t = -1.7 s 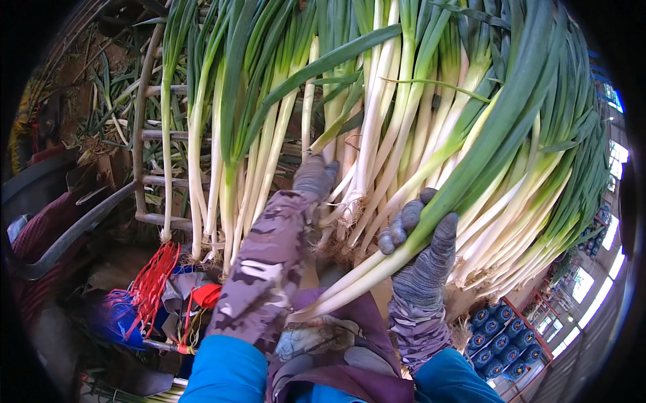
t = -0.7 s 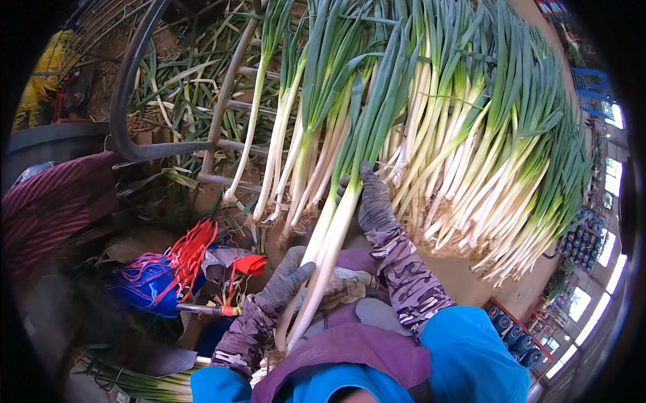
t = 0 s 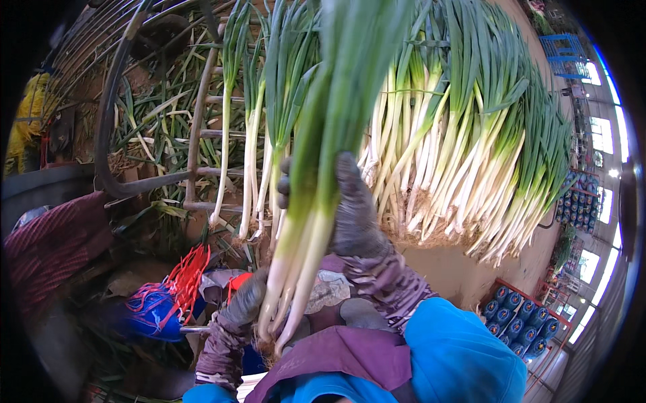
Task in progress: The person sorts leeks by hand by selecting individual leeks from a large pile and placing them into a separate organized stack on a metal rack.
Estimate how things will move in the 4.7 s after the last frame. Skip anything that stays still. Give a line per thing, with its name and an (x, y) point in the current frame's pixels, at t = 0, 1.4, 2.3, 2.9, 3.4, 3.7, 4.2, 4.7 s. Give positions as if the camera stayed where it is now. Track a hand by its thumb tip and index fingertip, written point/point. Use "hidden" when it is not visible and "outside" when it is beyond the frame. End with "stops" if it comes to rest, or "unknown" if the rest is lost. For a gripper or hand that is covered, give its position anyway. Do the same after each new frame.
bunch of leeks: (319, 171) (466, 178) (450, 181) (450, 175) (454, 177) (457, 180) (427, 166) (373, 146)
handful of leeks: hidden (319, 63) (294, 88) (273, 103) stops
single leek: hidden (411, 84) (411, 84) (411, 84) (411, 84) (403, 80) (419, 71) (438, 116)
left hand: (266, 286)/(287, 267) (305, 156)/(294, 139) (311, 129)/(306, 115) (348, 144)/(341, 140) (364, 132)/(352, 132) (363, 125)/(351, 120) (321, 120)/(315, 127) (325, 255)/(309, 224)
right hand: (353, 155)/(299, 156) (484, 178)/(455, 166) (470, 182)/(440, 172) (468, 178)/(438, 169) (468, 183)/(435, 173) (469, 188)/(436, 177) (445, 163)/(416, 157) (384, 137)/(368, 136)

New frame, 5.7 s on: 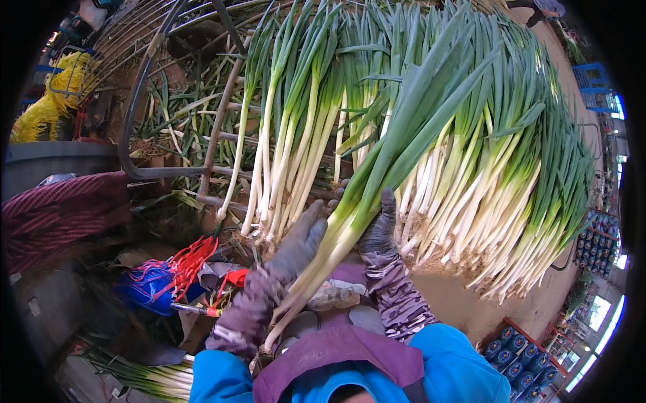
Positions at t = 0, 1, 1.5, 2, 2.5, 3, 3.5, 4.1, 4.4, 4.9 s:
bunch of leeks: (367, 191) (391, 200) (397, 205) (373, 194) (346, 171) (339, 185) (354, 193) (404, 199) (421, 209) (431, 211)
single leek: (331, 113) (331, 113) (329, 125) (320, 110) (355, 183) hidden hidden hidden hidden hidden
left hand: (328, 231)/(323, 211) (324, 219)/(326, 220) (322, 208)/(308, 199) (302, 188)/(302, 177) (288, 320)/(280, 288) (318, 276)/(308, 263) (348, 251)/(337, 214) (386, 260)/(378, 216) (351, 201)/(349, 191) (365, 188)/(366, 187)
right hand: (391, 187)/(354, 177) (421, 192)/(383, 181) (418, 201)/(383, 193) (395, 188)/(365, 184) (360, 163)/(347, 160) (365, 168)/(333, 166) (389, 180)/(348, 176) (429, 205)/(395, 183) (457, 217)/(423, 190) (458, 215)/(418, 197)

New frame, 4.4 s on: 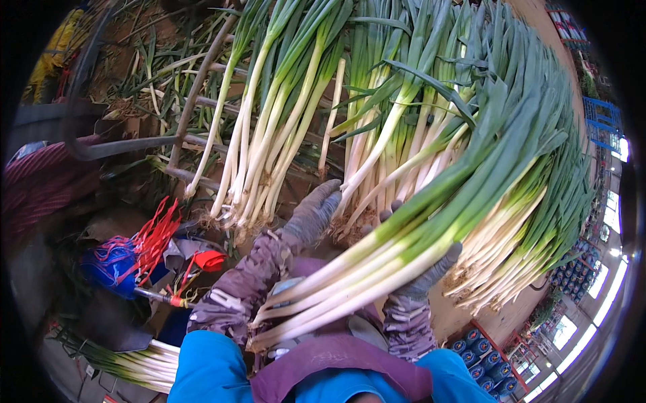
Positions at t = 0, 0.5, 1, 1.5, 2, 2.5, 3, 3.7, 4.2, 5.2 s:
bunch of leeks: (424, 227) (432, 226) (421, 223) (412, 224) (411, 217) (416, 213) (403, 204) (400, 188) (391, 160) (365, 212)
thick leek: hidden hidden (370, 115) (313, 97) (308, 115) (324, 104) (323, 97) (322, 120) (573, 289) (368, 227)
small cluster of leeks: (363, 126) (363, 126) (378, 124) (341, 108) (347, 116) (347, 116) (347, 116) (347, 116) hidden hidden
left hand: (339, 197)/(338, 184) (354, 177)/(355, 175) (356, 178)/(366, 181) (296, 185)/(286, 173) (309, 177)/(296, 152) (320, 140)/(315, 131) (294, 177)/(278, 159) (214, 300)/(203, 266) outside (317, 331)/(304, 309)
right hand: (465, 247)/(429, 202) (462, 237)/(419, 205) (450, 230)/(405, 203) (446, 235)/(398, 199) (442, 228)/(396, 195) (447, 225)/(399, 193) (430, 207)/(393, 185) (429, 193)/(394, 171) (416, 168)/(386, 149) (404, 190)/(364, 170)

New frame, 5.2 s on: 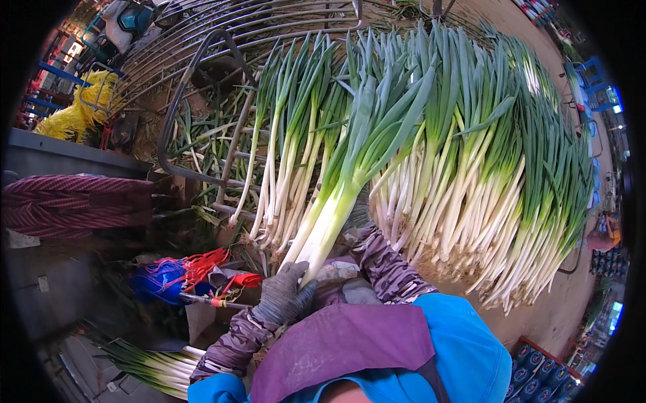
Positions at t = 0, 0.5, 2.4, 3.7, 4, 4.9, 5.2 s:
bunch of leeks: (339, 189) (354, 184) (365, 178) (286, 222) (244, 285) (265, 384) (292, 318)
left hand: (317, 283)/(307, 264) (353, 211)/(337, 184) (345, 182)/(331, 161) (295, 246)/(261, 201) unknown
right hand: (365, 174)/(341, 171) (381, 176)/(354, 169) (397, 163)/(368, 151) (302, 250)/(270, 209) (255, 311)/(231, 260) outside/(232, 372) (299, 355)/(232, 300)

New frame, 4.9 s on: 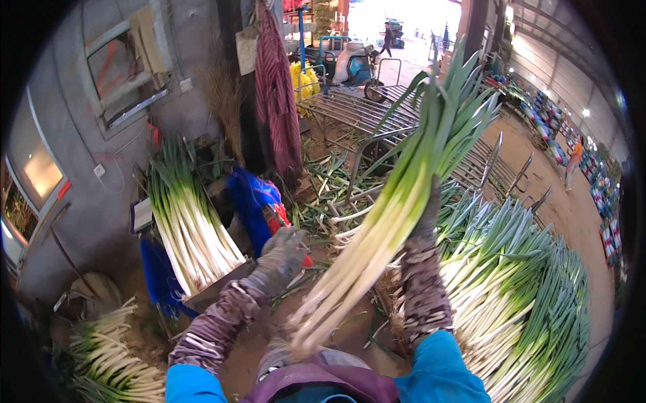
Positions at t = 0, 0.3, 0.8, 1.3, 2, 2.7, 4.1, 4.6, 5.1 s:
bunch of leeks: (404, 196) (447, 179) (341, 202) (305, 201) (255, 152) (202, 139) (204, 200) (207, 209) (208, 213)
left hand: (310, 258)/(311, 240) (238, 267)/(239, 259) (215, 235)/(215, 231) (218, 212)/(214, 207) (199, 198)/(204, 199) (201, 210)/(199, 208) (215, 230)/(220, 230) (236, 248)/(235, 248) (223, 246)/(234, 250)
right hand: (446, 180)/(417, 168) (465, 162)/(452, 151) (355, 189)/(341, 190) (317, 184)/(308, 192) (253, 134)/(250, 145) (193, 115)/(193, 121) (221, 233)/(235, 234) (230, 230)/(237, 242) (236, 240)/(238, 241)

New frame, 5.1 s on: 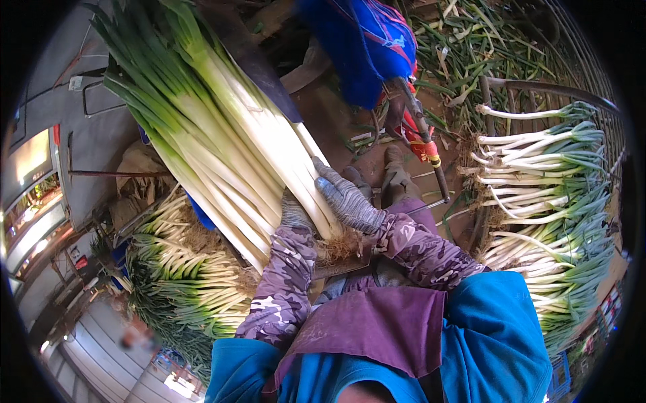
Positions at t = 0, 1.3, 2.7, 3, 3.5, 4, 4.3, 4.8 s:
bunch of leeks: (247, 111) (240, 109) (245, 119) (242, 114) (245, 111) (248, 121) (250, 124) (254, 129)
left hand: (289, 173)/(308, 168) (285, 184)/(305, 179) (287, 192)/(303, 183) (284, 194)/(303, 186) (286, 197)/(305, 186) (272, 196)/(309, 187) (269, 202)/(311, 191) (274, 204)/(316, 197)
right hand: (316, 183)/(316, 163) (316, 190)/(322, 175) (338, 212)/(340, 206) (324, 198)/(327, 185) (332, 214)/(339, 208) (310, 210)/(322, 205) (318, 221)/(323, 218) (335, 204)/(341, 197)

